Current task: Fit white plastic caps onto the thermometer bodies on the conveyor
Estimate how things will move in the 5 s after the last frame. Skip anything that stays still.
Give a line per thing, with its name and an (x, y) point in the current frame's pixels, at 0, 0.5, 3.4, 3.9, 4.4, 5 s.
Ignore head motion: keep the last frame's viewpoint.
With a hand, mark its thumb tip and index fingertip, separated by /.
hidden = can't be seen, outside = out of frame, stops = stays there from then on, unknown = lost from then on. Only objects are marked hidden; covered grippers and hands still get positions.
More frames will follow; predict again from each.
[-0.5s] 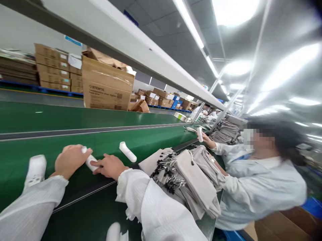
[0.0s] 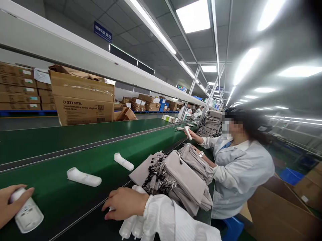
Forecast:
white thermometer body: hidden hidden hidden (37, 192) (37, 192) (42, 198)
white plastic cap: (111, 210) (97, 205) hidden hidden hidden hidden
white plastic cap: hidden hidden (106, 174) (100, 179) hidden hidden
right hand: (102, 222)/(103, 210) (90, 216)/(93, 198) (105, 183)/(107, 172) (102, 186)/(101, 179) (123, 199)/(116, 196) outside

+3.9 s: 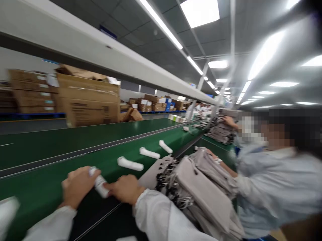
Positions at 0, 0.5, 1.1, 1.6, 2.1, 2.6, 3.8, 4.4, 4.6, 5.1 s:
white thermometer body: (100, 183) (150, 159) stops
white thermometer body: (6, 214) (6, 214) (13, 234) (33, 230) (70, 207) (90, 195) (117, 178) stops
white thermometer body: hidden hidden hidden hidden hidden hidden hidden (79, 204) (84, 199) (98, 191)
white plastic cap: hidden outside outside outside outside (108, 193) hidden hidden hidden hidden
white plastic cap: hidden hidden (114, 227) (114, 227) (114, 227) (114, 227) (114, 227) (111, 239) (113, 231) (110, 233)
left hand: (97, 173)/(94, 175) (54, 189)/(50, 185) (53, 194)/(48, 199) (71, 188)/(68, 192) (85, 180)/(83, 185) (97, 174)/(94, 177) unknown
right hand: (106, 199)/(105, 190) (128, 218)/(120, 214) outside outside outside (104, 198)/(107, 189) (110, 216)/(102, 215) (126, 214)/(115, 213) (131, 214)/(121, 210) outside/(120, 239)

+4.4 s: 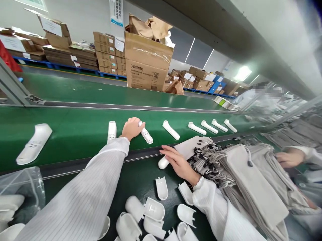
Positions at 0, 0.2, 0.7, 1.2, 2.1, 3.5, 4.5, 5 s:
white thermometer body: (146, 133) (148, 132) (152, 132) (162, 132) (194, 131) stops
white thermometer body: (112, 131) (112, 131) (112, 131) (112, 131) (149, 137) (173, 132) stops
white thermometer body: (34, 143) (34, 143) (34, 143) (34, 143) (34, 143) (34, 143) (140, 137) (148, 137)
white plastic cap: (164, 163) (163, 160) (160, 160) (164, 137) hidden hidden hidden hidden
white plastic cap: (162, 188) (162, 188) (162, 188) (162, 188) (159, 158) hidden hidden hidden
left hand: (144, 122)/(140, 123) (147, 122)/(143, 124) (153, 122)/(150, 123) (158, 123)/(155, 123) (146, 124)/(142, 126) unknown
right hand: (166, 156)/(159, 151) (169, 158)/(162, 152) (155, 167)/(159, 167) (165, 142)/(164, 137) (159, 152)/(155, 152) (175, 147)/(172, 141) (147, 146)/(143, 139) (153, 178)/(149, 178)

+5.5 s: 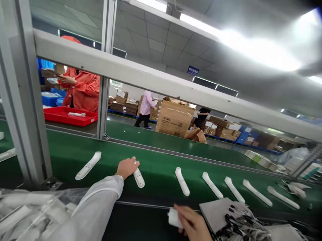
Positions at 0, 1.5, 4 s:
white thermometer body: (138, 175) (159, 179) (159, 179)
white thermometer body: (89, 165) (118, 175) (162, 179)
white thermometer body: (7, 155) (7, 155) (118, 174)
left hand: (138, 161)/(134, 164) (126, 161)/(122, 160) (121, 163)/(116, 162)
right hand: (178, 207)/(170, 201) (174, 236)/(164, 237) (139, 196)/(132, 194)

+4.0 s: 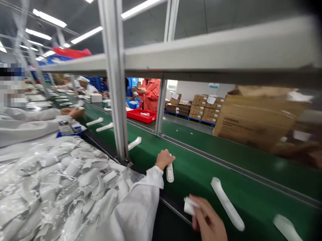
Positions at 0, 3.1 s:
white thermometer body: (170, 171) (251, 218)
white thermometer body: (134, 143) (185, 181)
left hand: (173, 158)/(169, 157) (188, 166)/(185, 165)
right hand: (192, 207)/(183, 199) (208, 216)/(206, 211)

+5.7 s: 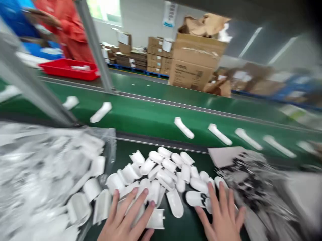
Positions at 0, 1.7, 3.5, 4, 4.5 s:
left hand: (151, 225)/(156, 202) (55, 194)/(35, 175) unknown

